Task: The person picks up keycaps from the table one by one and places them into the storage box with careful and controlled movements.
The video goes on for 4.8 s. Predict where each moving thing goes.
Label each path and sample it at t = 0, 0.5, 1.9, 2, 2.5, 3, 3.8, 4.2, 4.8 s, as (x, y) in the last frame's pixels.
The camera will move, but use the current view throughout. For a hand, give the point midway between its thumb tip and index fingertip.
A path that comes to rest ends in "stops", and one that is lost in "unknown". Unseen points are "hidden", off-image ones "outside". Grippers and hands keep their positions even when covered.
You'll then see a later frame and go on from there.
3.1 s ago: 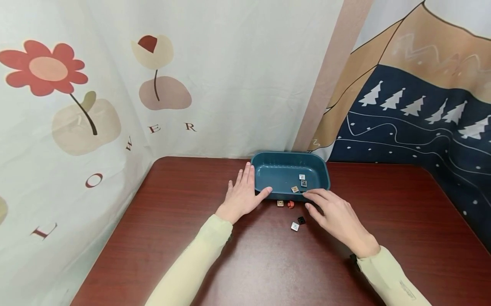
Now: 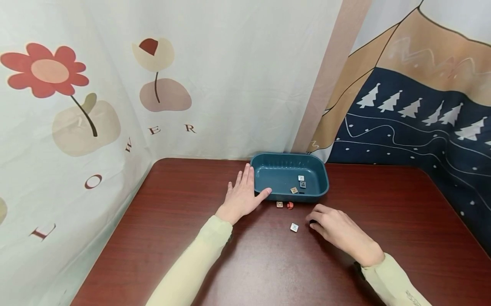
black keycap: (310, 222) (313, 209) (309, 184) (308, 183) (305, 182) hidden hidden hidden (301, 190)
right hand: (303, 226) (305, 211) (301, 186) (300, 185) (295, 182) (295, 181) (294, 181) (294, 186) (285, 208)

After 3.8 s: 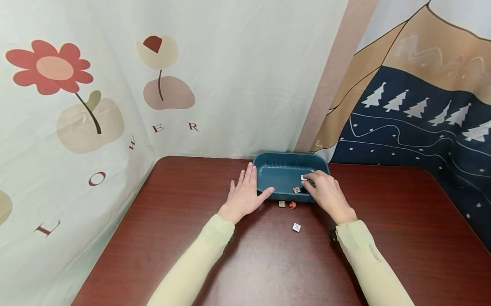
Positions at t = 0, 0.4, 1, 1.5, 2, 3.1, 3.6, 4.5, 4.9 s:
white keycap: (296, 227) (296, 227) (296, 227) (296, 227) hidden (298, 235) (298, 227) (314, 194) (316, 185)
right hand: (297, 181) (297, 185) (288, 208) (283, 227) (281, 233) (289, 238) (290, 230) (306, 193) (307, 186)

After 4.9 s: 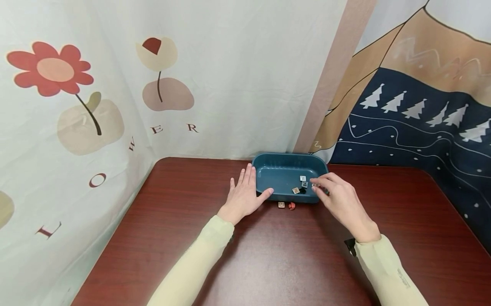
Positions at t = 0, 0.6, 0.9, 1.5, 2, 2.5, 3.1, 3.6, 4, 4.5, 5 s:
white keycap: (315, 186) (309, 179) (305, 178) (297, 180) (294, 184) stops
right hand: (306, 186) (301, 178) (296, 177) (291, 177) (290, 176) (300, 174) (316, 181) (314, 185) unknown

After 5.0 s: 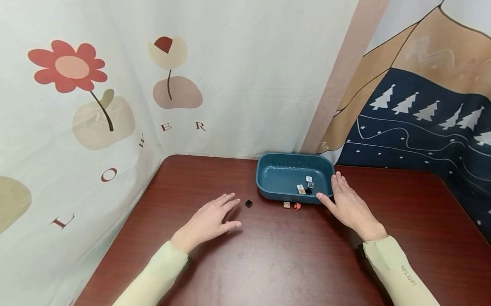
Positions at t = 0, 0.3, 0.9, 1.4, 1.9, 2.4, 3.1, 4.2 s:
white keycap: (227, 225) (227, 225) (228, 226) (235, 219) (258, 201) (270, 188) (276, 180) (274, 189)
left hand: (232, 213) (231, 226) (225, 229) (231, 222) (255, 203) (268, 189) (273, 181) (264, 170)

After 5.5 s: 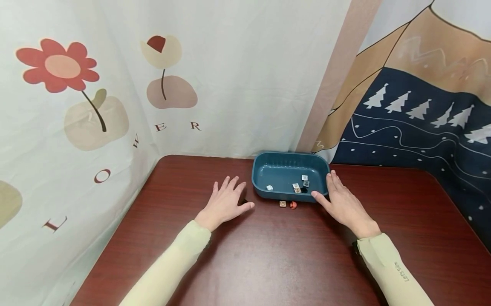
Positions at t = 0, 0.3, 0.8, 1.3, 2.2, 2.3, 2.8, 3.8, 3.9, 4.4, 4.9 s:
black keycap: hidden (245, 202) (246, 205) (245, 207) (257, 194) (260, 191) (275, 181) (280, 181) (280, 181) (278, 182) (275, 184)
left hand: (242, 194) (244, 203) (242, 208) (239, 209) (253, 196) (256, 193) (272, 183) (278, 183) (278, 184) (278, 181) (272, 181)

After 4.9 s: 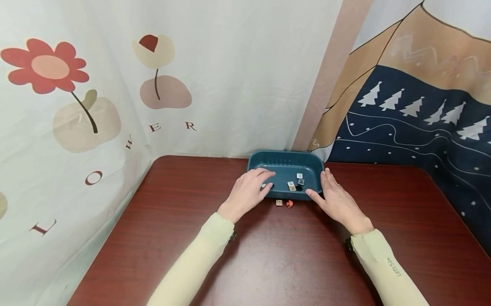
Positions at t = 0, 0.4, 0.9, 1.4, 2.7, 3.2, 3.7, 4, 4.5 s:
tan keycap: (279, 202) (279, 202) hidden hidden (274, 204) (275, 194) (266, 175) (265, 173) hidden
left hand: (268, 180) (273, 201) (278, 213) (275, 213) (265, 213) (269, 199) (262, 179) (262, 175) (261, 175)

